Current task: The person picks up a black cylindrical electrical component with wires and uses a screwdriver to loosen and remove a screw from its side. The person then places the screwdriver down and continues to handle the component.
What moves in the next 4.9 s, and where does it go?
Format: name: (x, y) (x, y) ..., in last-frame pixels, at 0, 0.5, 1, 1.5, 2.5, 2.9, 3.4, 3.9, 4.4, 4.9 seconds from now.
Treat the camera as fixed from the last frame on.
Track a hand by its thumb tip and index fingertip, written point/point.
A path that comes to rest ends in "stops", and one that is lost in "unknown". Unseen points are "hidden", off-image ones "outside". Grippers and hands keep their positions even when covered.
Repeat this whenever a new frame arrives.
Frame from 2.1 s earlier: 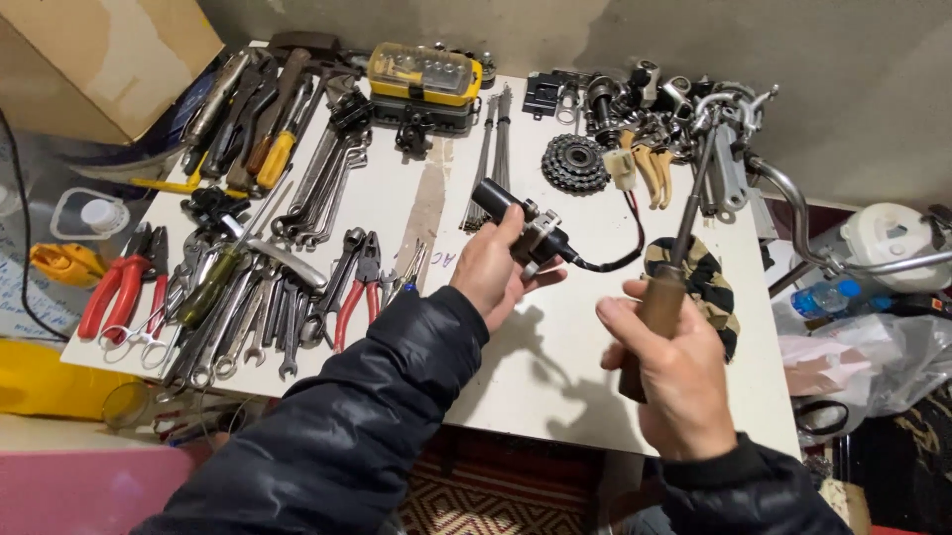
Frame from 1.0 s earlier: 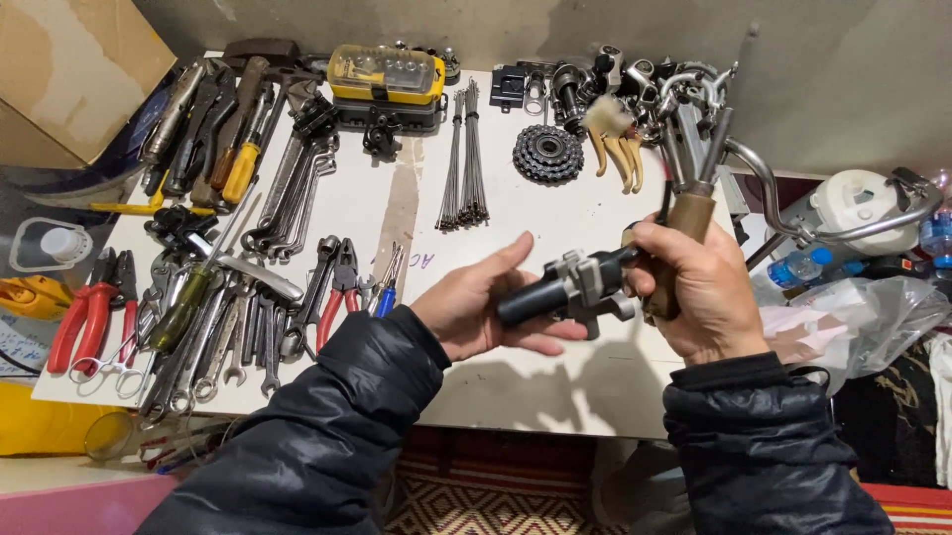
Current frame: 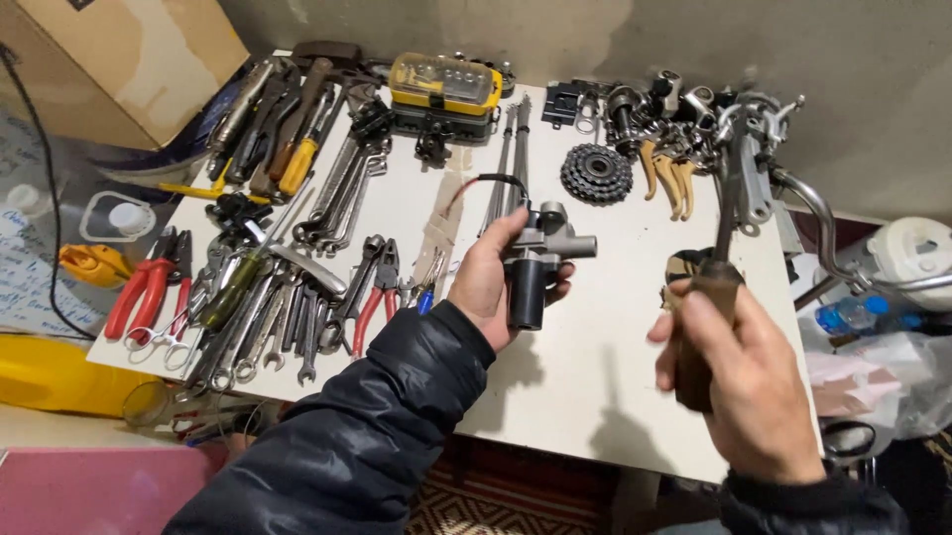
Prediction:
black cylindrical ignition switch with wires: (533, 256) (500, 224) (510, 227) (510, 227) (507, 209) (504, 217) (508, 218) (519, 215) (528, 206) (521, 204)
wooden-handled screwdriver: (720, 267) (599, 381) (600, 384) (601, 385) (602, 369) (596, 376) (613, 368) (627, 360) (623, 357) (634, 362)
left hand: (522, 207)/(562, 220) (453, 172)/(519, 194) (467, 165)/(511, 190) (465, 164)/(509, 189) (516, 167)/(489, 165) (521, 181)/(494, 180) (518, 178)/(485, 173) (502, 192)/(513, 170) (500, 182)/(521, 161) (497, 176)/(513, 175)
right hand: (688, 304)/(670, 297) (595, 415)/(585, 413) (598, 418)/(590, 429) (609, 414)/(577, 412) (631, 417)/(603, 383) (613, 421)/(605, 376) (623, 417)/(635, 366) (626, 414)/(650, 361) (638, 401)/(642, 360) (654, 402)/(648, 371)

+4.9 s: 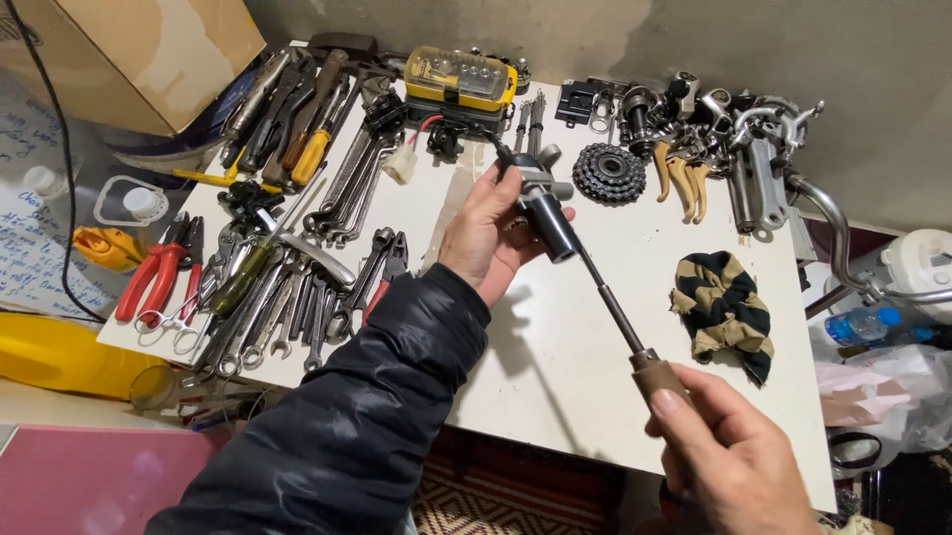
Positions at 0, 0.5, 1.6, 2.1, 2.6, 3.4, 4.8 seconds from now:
black cylindrical ignition switch with wires: (537, 198) (530, 203) (539, 211) (533, 205) (530, 198) (526, 194) (514, 203)
wooden-handled screwdriver: (644, 360) (617, 365) (619, 361) (616, 350) (608, 350) (602, 343) (593, 337)
left hand: (515, 168)/(529, 168) (517, 174)/(502, 168) (532, 181)/(530, 187) (529, 180)/(520, 181) (531, 177)/(519, 162) (523, 167)/(506, 151) (512, 175)/(504, 176)
right hand: (664, 400)/(658, 369) (637, 407)/(637, 370) (637, 405)/(628, 372) (616, 402)/(634, 351) (641, 382)/(609, 396) (623, 377)/(586, 370) (618, 381)/(605, 345)

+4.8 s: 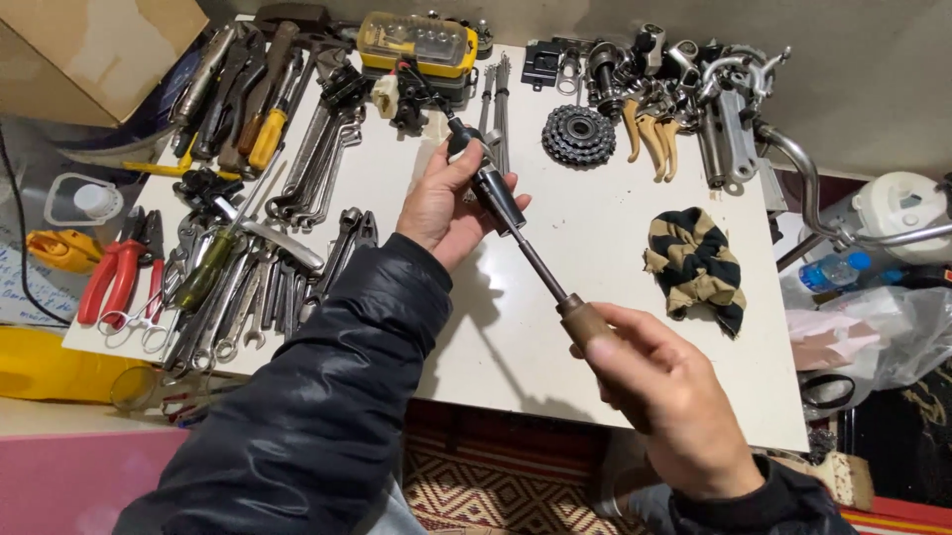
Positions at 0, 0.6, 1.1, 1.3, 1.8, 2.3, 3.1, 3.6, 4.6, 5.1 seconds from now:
left hand: (477, 145)/(470, 146) (474, 146)/(452, 134) (473, 144)/(469, 152) (475, 145)/(469, 154) (473, 144)/(449, 138) (472, 143)/(444, 135) (476, 144)/(466, 152) (479, 145)/(471, 154) (509, 184)/(456, 138) (515, 185)/(460, 132)
right hand: (596, 347)/(583, 312) (574, 348)/(590, 298) (586, 343)/(584, 303) (581, 346)/(585, 303) (572, 352)/(589, 299) (596, 336)/(576, 298) (594, 338)/(570, 308) (581, 344)/(578, 307) (573, 356)/(595, 295) (579, 347)/(582, 313)

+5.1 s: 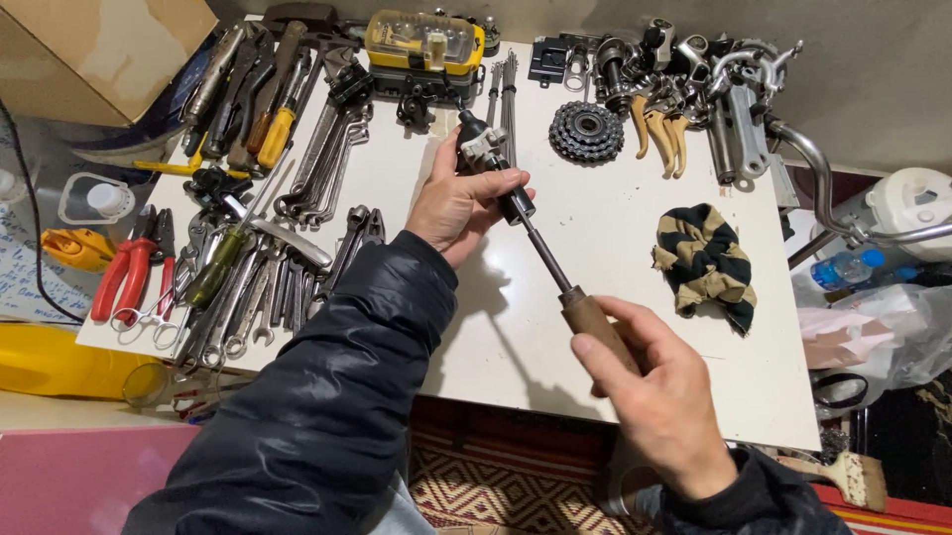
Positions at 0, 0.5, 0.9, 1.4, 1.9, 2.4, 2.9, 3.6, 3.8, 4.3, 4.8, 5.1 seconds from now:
right hand: (580, 342)/(583, 308) (591, 340)/(590, 309) (605, 320)/(567, 327) (605, 316)/(566, 321) (601, 320)/(567, 321) (609, 322)/(572, 315) (609, 322)/(576, 313) (589, 335)/(595, 304) (608, 319)/(569, 331) (609, 321)/(573, 322) (612, 330)/(583, 315) (595, 335)/(593, 304)

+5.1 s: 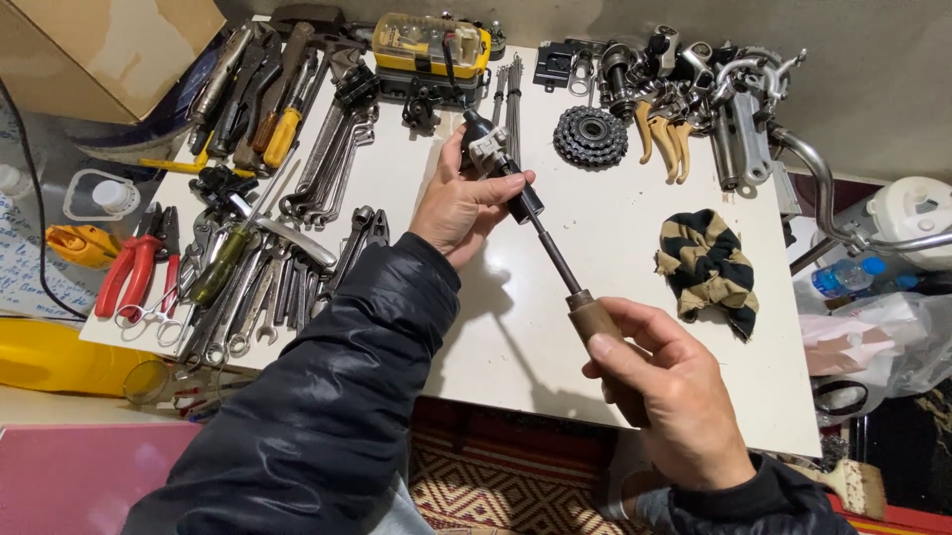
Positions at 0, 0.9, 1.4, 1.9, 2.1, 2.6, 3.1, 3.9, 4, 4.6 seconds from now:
left hand: (521, 187)/(465, 121) (520, 188)/(467, 123) (519, 189)/(465, 122) (504, 188)/(469, 123) (503, 197)/(474, 120) stops
right hand: (598, 339)/(596, 308) (596, 339)/(594, 309) (605, 336)/(605, 307) (609, 335)/(599, 309) (623, 329)/(582, 319) (611, 337)/(597, 313) (603, 346)/(599, 317) (638, 327)/(594, 315) (628, 336)/(615, 306) (625, 325)/(584, 318)

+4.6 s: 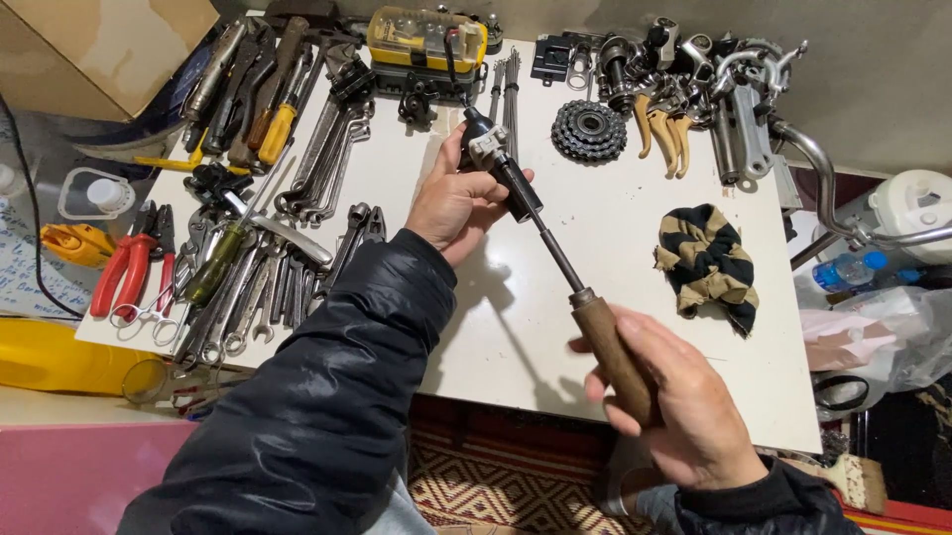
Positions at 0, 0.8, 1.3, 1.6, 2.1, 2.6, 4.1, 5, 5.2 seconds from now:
black cylindrical ignition switch with wires: (494, 159) (495, 159) (498, 160) (498, 158) (492, 163) (494, 167) (529, 195) (556, 187) (556, 190)
wooden-handled screwdriver: (582, 297) (583, 297) (591, 297) (595, 302) (616, 304) (607, 329) (619, 320) (650, 324) (669, 315)
small screw: hidden hidden hidden hidden (543, 178) (552, 248) (559, 230) (592, 228) (584, 240)
left hand: (500, 197)/(473, 116) (500, 197)/(474, 117) (503, 196)/(479, 117) (504, 197)/(477, 118) (497, 196)/(477, 128) (510, 180)/(478, 133) (554, 207)/(530, 165) (579, 200)/(546, 164) (579, 200)/(553, 164)
right hand: (621, 320)/(579, 313) (615, 326)/(598, 310) (620, 330)/(603, 311) (627, 335)/(611, 316) (647, 336)/(631, 317) (628, 342)/(616, 346) (643, 342)/(633, 335) (676, 348)/(664, 340) (696, 345)/(679, 330)

